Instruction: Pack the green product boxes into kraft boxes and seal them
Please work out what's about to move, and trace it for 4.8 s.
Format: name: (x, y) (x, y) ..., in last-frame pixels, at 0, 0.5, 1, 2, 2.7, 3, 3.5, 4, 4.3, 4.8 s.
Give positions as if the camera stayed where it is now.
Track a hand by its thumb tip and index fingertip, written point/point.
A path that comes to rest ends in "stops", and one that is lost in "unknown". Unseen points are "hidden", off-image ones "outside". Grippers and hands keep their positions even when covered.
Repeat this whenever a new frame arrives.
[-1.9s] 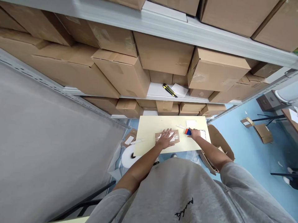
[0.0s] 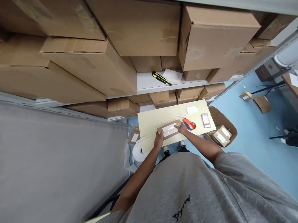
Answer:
small taped kraft box: (169, 129) (171, 129) (219, 117) (209, 124) (213, 124) (225, 119) (177, 124) (170, 126) (165, 130) (165, 130)
left hand: (161, 131)/(160, 131) (162, 128)/(160, 129) (213, 111)/(209, 110) (209, 121)/(206, 117) (214, 120)/(209, 117) (225, 115)/(218, 110) (175, 122)/(167, 123) (166, 123)/(157, 122) (189, 114)/(190, 109) (191, 113)/(192, 108)
right hand: (174, 125)/(177, 124) (179, 123)/(183, 122) (232, 119)/(230, 118) (212, 125)/(216, 126) (219, 125)/(220, 126) (235, 119)/(235, 119) (188, 121)/(188, 116) (181, 120)/(180, 118) (195, 114)/(193, 111) (195, 113)/(194, 109)

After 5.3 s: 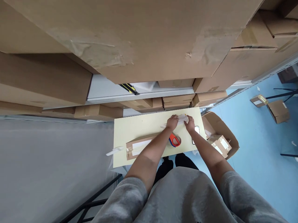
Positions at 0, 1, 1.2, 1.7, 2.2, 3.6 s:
white shipping label: (183, 118) (167, 119) (175, 122) (174, 122) (174, 119) (130, 142)
right hand: (185, 121)/(186, 115) (175, 118)/(172, 117) (174, 118)/(172, 118) (175, 117)/(174, 119) (176, 118)/(174, 115) (127, 146)/(134, 146)

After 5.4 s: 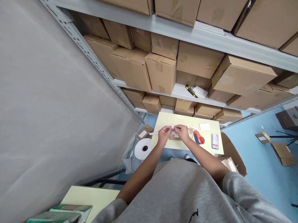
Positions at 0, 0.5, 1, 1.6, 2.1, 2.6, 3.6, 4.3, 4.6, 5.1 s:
small taped kraft box: (176, 136) (176, 136) (176, 136) (176, 136) (176, 136) (176, 136) (176, 136) (181, 132) (193, 131) (243, 141)
white shipping label: (173, 130) (175, 128) (184, 123) (178, 130) (180, 126) (182, 132) (182, 132) (181, 131) (194, 131) (244, 141)
left hand: (173, 128)/(172, 128) (166, 132)/(166, 132) (144, 138)/(145, 139) (178, 124)/(178, 128) (177, 127)/(174, 128) (177, 131)/(176, 130) (178, 136)/(180, 129) (178, 128)/(173, 129) (191, 127)/(186, 127) (243, 135)/(237, 129)
right hand: (174, 127)/(172, 129) (181, 125)/(180, 126) (187, 123)/(185, 124) (178, 126)/(176, 127) (187, 124)/(187, 121) (188, 129)/(188, 131) (187, 135)/(183, 128) (187, 131)/(190, 131) (201, 130)/(204, 131) (251, 144)/(254, 145)

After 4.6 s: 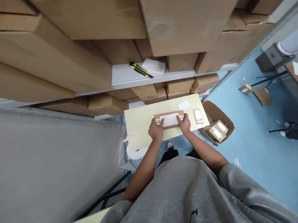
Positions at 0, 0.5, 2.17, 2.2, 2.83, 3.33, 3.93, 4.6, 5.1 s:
small taped kraft box: (169, 120) (225, 107) (202, 122) (202, 122) (202, 122) hidden hidden hidden hidden
white shipping label: (169, 120) (226, 106) (203, 122) (203, 122) (203, 122) hidden hidden hidden hidden
left hand: (163, 118)/(158, 119) (224, 101)/(217, 97) (219, 113)/(217, 114) (219, 113)/(217, 114) (174, 161)/(175, 160) unknown
right hand: (177, 116)/(182, 115) (233, 107)/(236, 107) (217, 127)/(215, 124) (218, 127)/(215, 125) (186, 146)/(182, 147) (141, 195)/(139, 198) outside outside outside

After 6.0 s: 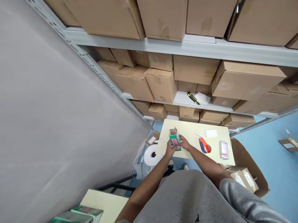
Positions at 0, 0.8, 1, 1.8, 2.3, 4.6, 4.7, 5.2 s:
green product box: (175, 140) (176, 139) (176, 139) (179, 134) (182, 133) (178, 130) (178, 130) hidden
white wrapped bottle: hidden hidden hidden (171, 123) (169, 129) (182, 128) stops
left hand: (176, 146)/(174, 139) (175, 135)/(174, 133) unknown
right hand: (176, 144)/(178, 134) (177, 142)/(178, 134) (177, 142)/(178, 133) (181, 141)/(182, 133) (180, 136)/(184, 135) (184, 122)/(182, 125) stops

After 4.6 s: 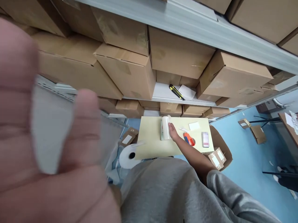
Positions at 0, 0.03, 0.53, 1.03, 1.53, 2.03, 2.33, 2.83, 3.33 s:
white wrapped bottle: (166, 128) (166, 127) (165, 127) (163, 128) (163, 129) (162, 130) (161, 130) (160, 131) (165, 130)
right hand: (168, 121)/(165, 124) (168, 121)/(165, 123) (167, 122)/(165, 123) (165, 125)/(166, 125) (165, 124)/(163, 121) (164, 127)/(163, 123) (161, 128)/(162, 124) (161, 127)/(159, 127) (168, 128)/(166, 125)

